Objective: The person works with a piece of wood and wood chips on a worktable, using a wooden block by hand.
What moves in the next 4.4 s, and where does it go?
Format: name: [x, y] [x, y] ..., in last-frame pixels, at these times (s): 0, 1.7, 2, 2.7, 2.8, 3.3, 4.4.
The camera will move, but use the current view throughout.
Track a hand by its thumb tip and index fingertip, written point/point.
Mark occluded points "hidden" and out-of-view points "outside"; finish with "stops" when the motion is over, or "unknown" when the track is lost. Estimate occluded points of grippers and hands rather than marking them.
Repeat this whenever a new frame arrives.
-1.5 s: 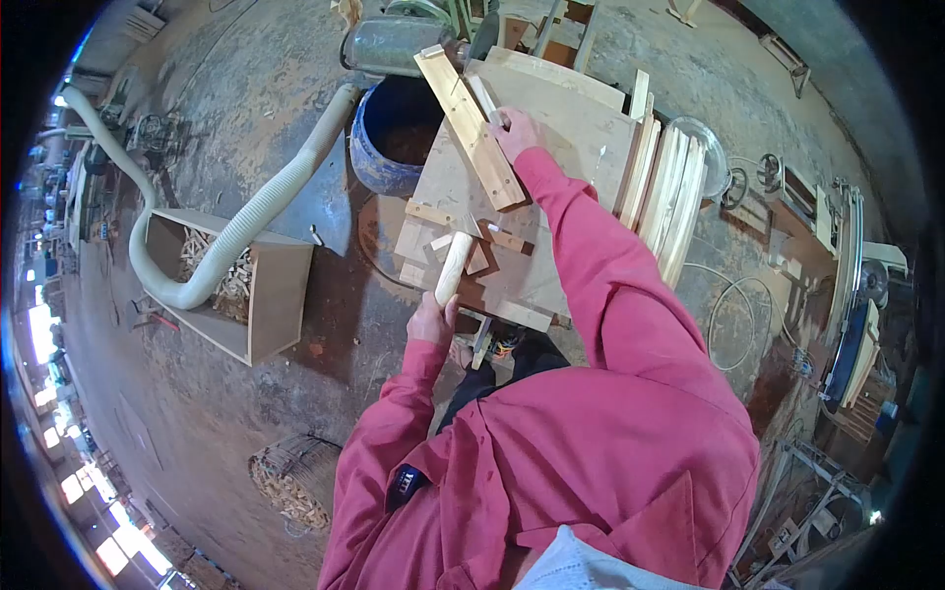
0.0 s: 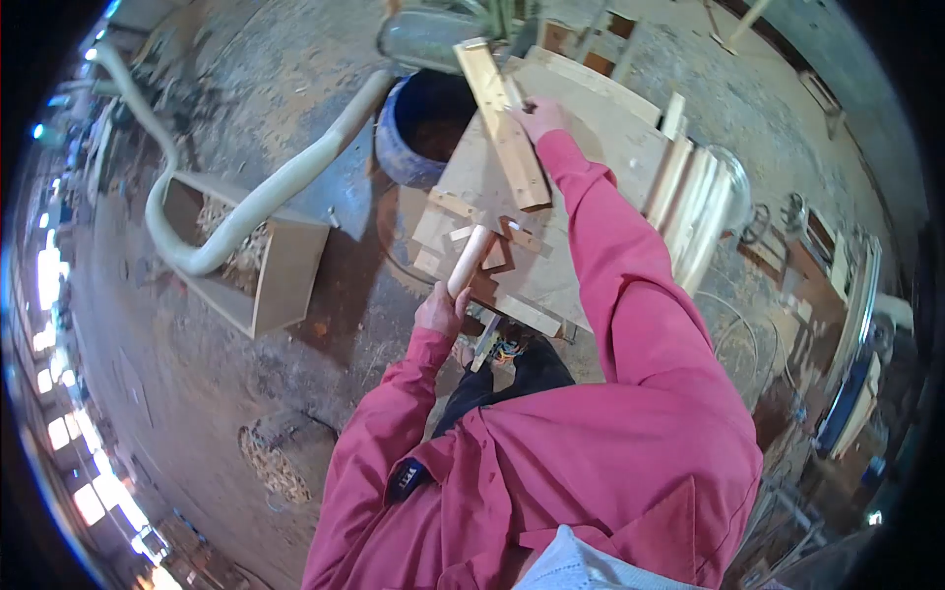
sliding wooden saw table with handle: [534, 195] [531, 213] [531, 213] [526, 224] [527, 221] [527, 226] [545, 176]
pale wood strip: hidden hidden [626, 332] [613, 233] [583, 216] [497, 166] [538, 95]
left hand: [469, 291]/[449, 297] [443, 380]/[436, 334] [429, 313]/[416, 291] [433, 342]/[418, 319] [442, 341]/[426, 319] [447, 323]/[429, 327] [479, 253]/[460, 259]
right hand: [514, 111]/[525, 110] [543, 306]/[531, 288] [529, 344]/[467, 339] [588, 294]/[598, 268] [569, 282]/[579, 255] [515, 205]/[527, 192] [549, 131]/[556, 127]

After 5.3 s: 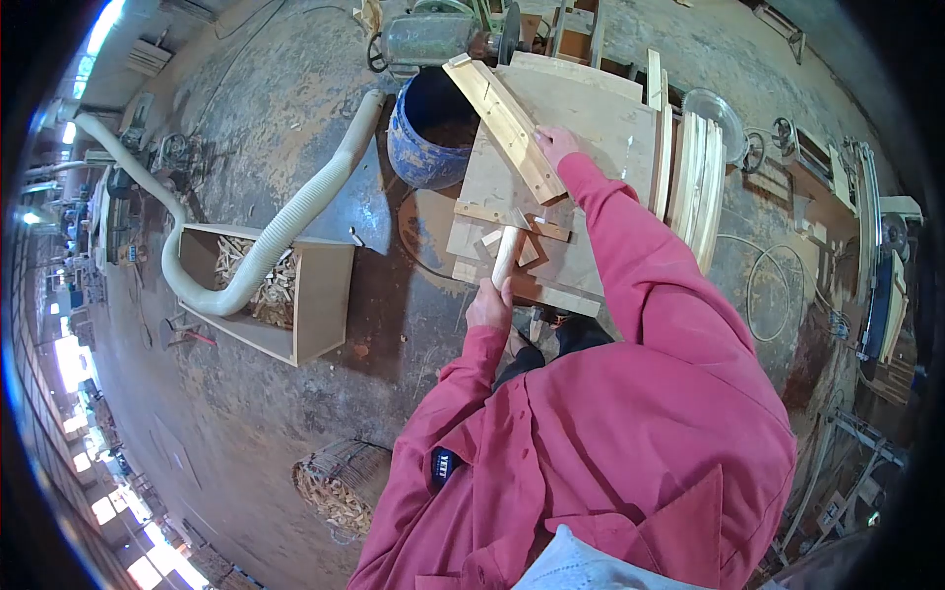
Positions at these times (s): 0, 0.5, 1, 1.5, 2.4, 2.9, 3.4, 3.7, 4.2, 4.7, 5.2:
sliding wooden saw table with handle: [552, 189] [552, 156] [552, 165] [552, 189] [553, 156] [552, 189] [550, 186] [554, 158] [550, 164] [550, 193] [550, 170]
pale wood strip: [511, 106] [531, 78] [544, 93] [509, 102] [543, 78] [511, 106] [507, 89] [519, 66] [532, 79] [497, 94] [508, 67]
left hand: [509, 280]/[492, 290] [519, 237]/[501, 248] [517, 249]/[498, 260] [508, 281]/[491, 291] [520, 236]/[502, 247] [507, 283]/[491, 293] [510, 273]/[494, 283] [517, 238]/[501, 250] [515, 250]/[498, 260] [506, 287]/[489, 297] [515, 251]/[498, 263]
right hand: [535, 133]/[536, 128] [542, 98]/[541, 96] [562, 125]/[562, 115] [529, 125]/[530, 122] [556, 93]/[559, 89] [534, 133]/[535, 128] [524, 111]/[527, 107] [530, 85]/[530, 84] [542, 106]/[549, 96] [513, 114]/[516, 111] [519, 84]/[519, 84]

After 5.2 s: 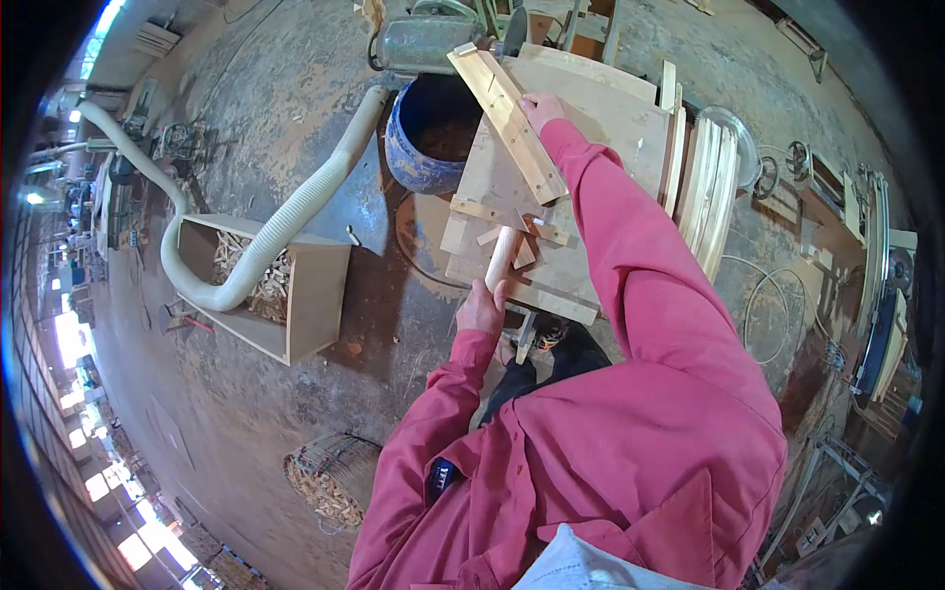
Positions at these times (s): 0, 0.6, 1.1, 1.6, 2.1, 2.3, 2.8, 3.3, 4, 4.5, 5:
sliding wooden saw table with handle: [549, 189] [551, 189] [536, 228] [541, 210] [566, 181] [558, 192] [505, 254] [494, 274] [440, 406] [515, 281] [560, 249]
pale wood strip: [506, 83] [528, 86] [497, 118] [493, 91] [510, 62] hidden hidden hidden hidden hidden hidden
pale wood strip: [675, 162] [675, 162] [675, 162] [675, 162] [675, 162] [675, 162] [675, 162] [675, 162] [675, 162] [675, 162] [669, 229]
left hand: [502, 283]/[485, 292] [503, 279]/[486, 287] [490, 320]/[473, 326] [496, 306]/[479, 313] [510, 260]/[493, 269] [506, 267]/[492, 274] [496, 315]/[483, 314] [492, 338]/[480, 331] [425, 396]/[394, 394] [451, 367]/[429, 347] [488, 350]/[471, 340]
right hand: [519, 100]/[519, 98] [534, 101]/[544, 94] [507, 133]/[511, 129] [497, 103]/[506, 106] [508, 74]/[520, 69] [569, 81]/[566, 81] [284, 175]/[280, 158] [451, 329]/[453, 302] [443, 360]/[425, 350] [538, 360]/[555, 328] [642, 292]/[654, 274]

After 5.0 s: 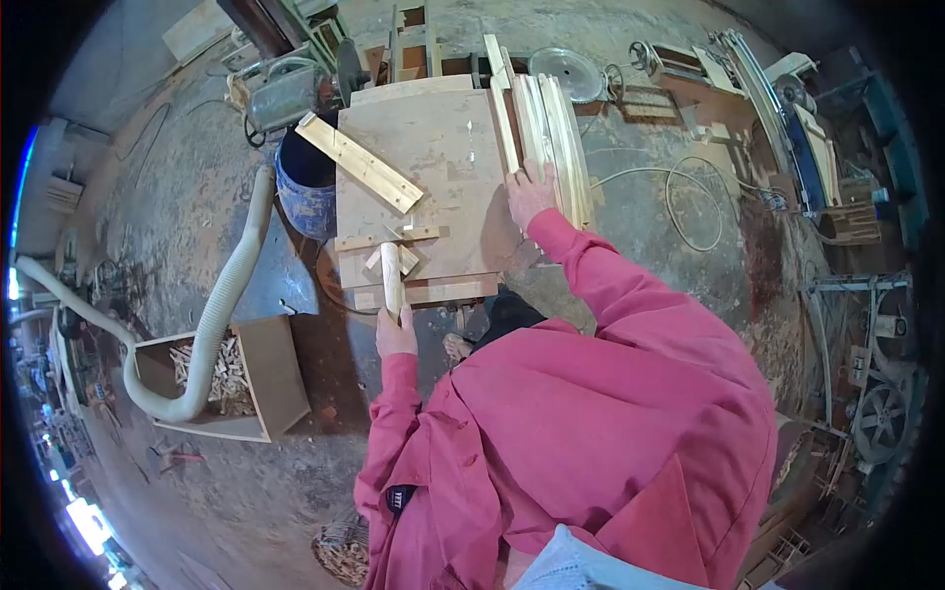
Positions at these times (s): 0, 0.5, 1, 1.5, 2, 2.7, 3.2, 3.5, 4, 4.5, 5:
sliding wooden saw table with handle: [424, 192] [414, 195] [411, 195] [412, 164] [411, 138] [410, 182] [403, 162] [409, 142] [410, 166] [408, 186] [405, 156]
pale wood strip: [506, 133] [396, 150] [363, 148] [362, 121] [369, 96] [351, 129] [351, 111] [360, 97] [367, 119] [347, 128] [350, 105]
left hand: [405, 308]/[390, 310] [400, 293]/[390, 309] [400, 286]/[388, 304] [396, 253]/[383, 273] [393, 222]/[381, 242] [398, 279]/[386, 297] [395, 251]/[383, 270] [393, 226]/[380, 245] [396, 258]/[385, 276] [399, 282]/[387, 298] [396, 246]/[384, 264]
right hand: [513, 193]/[513, 172] [429, 186]/[432, 176] [394, 172]/[398, 162] [390, 143]/[394, 138] [394, 115]/[396, 113] [382, 147]/[379, 144] [380, 125]/[380, 122] [379, 106]/[379, 104] [395, 140]/[395, 133] [370, 143]/[373, 139] [371, 117]/[374, 116]

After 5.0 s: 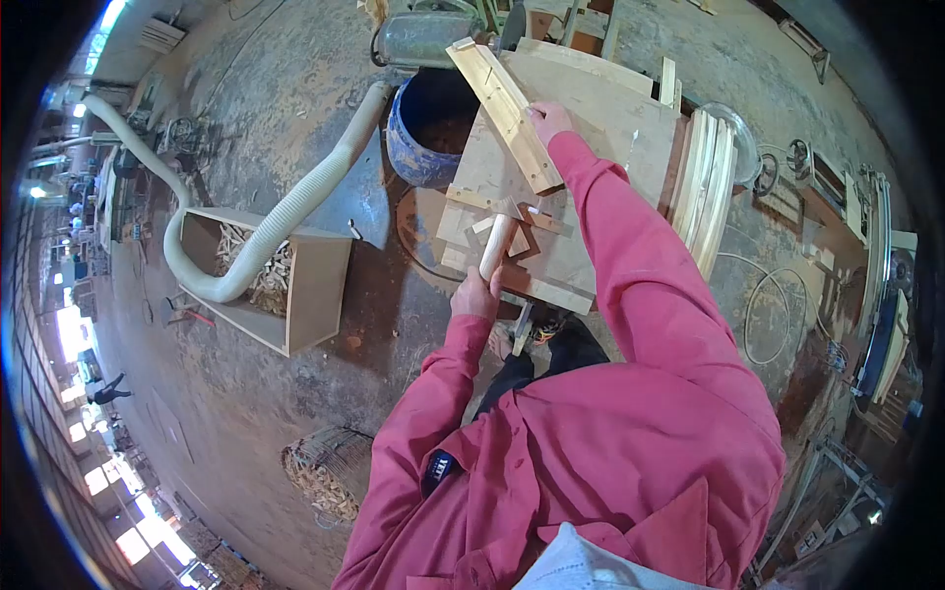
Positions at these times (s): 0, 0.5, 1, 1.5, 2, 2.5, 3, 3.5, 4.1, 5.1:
sliding wooden saw table with handle: [549, 180] [549, 175] [539, 223] [536, 215] [554, 169] [556, 172] [539, 207] [549, 187] [556, 168] [537, 212]
pale wood strip: [508, 84] [530, 78] [513, 123] [493, 107] [510, 75] [528, 79] [493, 103] [500, 84] [529, 78] [484, 94]
left hand: [500, 271]/[479, 280] [507, 256]/[486, 264] [485, 307]/[467, 311] [487, 309]/[468, 318] [502, 262]/[481, 271] [503, 260]/[482, 268] [489, 305]/[470, 313] [495, 284]/[477, 293] [504, 259]/[484, 267] [488, 308]/[469, 316]
right hand: [527, 111]/[530, 108] [544, 104]/[559, 87] [539, 156]/[536, 147] [513, 136]/[515, 131] [525, 96]/[526, 92] [544, 102]/[550, 95] [511, 127]/[513, 122] [512, 104]/[516, 101] [547, 89]/[554, 85] [498, 111]/[500, 110]

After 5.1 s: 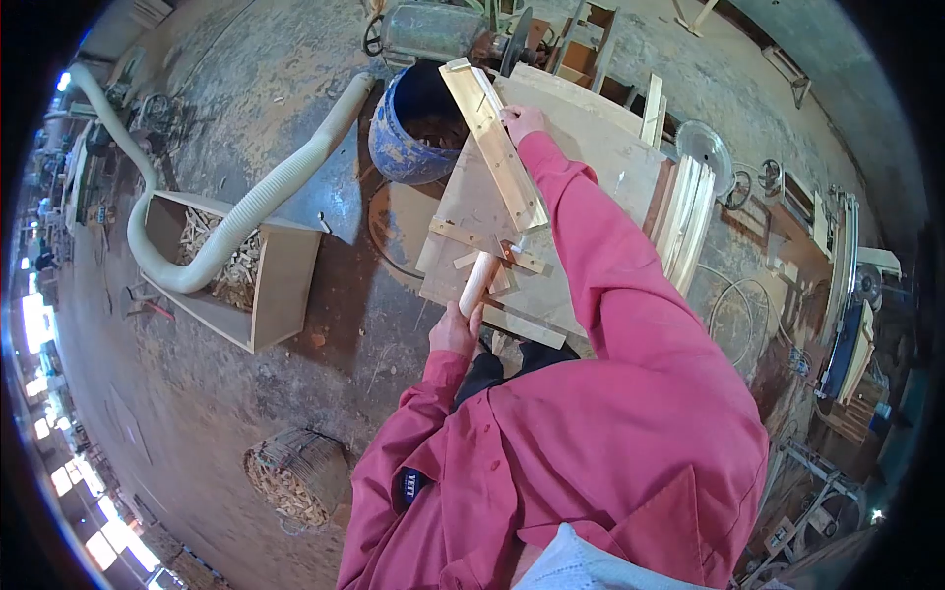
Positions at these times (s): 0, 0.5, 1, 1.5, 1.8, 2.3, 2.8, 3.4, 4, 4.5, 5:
sliding wooden saw table with handle: [534, 214] [556, 168] [556, 176] [539, 209] [534, 222] [532, 223] [536, 216] [549, 190] [557, 166] [547, 196] [528, 238]
pale wood strip: [490, 93] [512, 60] [519, 77] [504, 103] [484, 100] [478, 92] [483, 84] [493, 66] [524, 69] hidden hidden
left hand: [481, 307]/[460, 315] [500, 255]/[479, 264] [499, 261]/[478, 269] [482, 303]/[462, 311] [475, 321]/[455, 329] [474, 324]/[455, 331] [479, 310]/[459, 316] [490, 282]/[469, 290] [500, 254]/[480, 263] [488, 290]/[468, 294] [474, 326]/[455, 328]
right hand: [503, 112]/[503, 110] [518, 72]/[519, 74] [535, 81]/[542, 74] [509, 112]/[514, 111] [488, 113]/[494, 113] [486, 108]/[491, 108] [492, 101]/[495, 99] [499, 80]/[504, 79] [519, 70]/[525, 71] [497, 80]/[503, 84] [407, 154]/[421, 123]

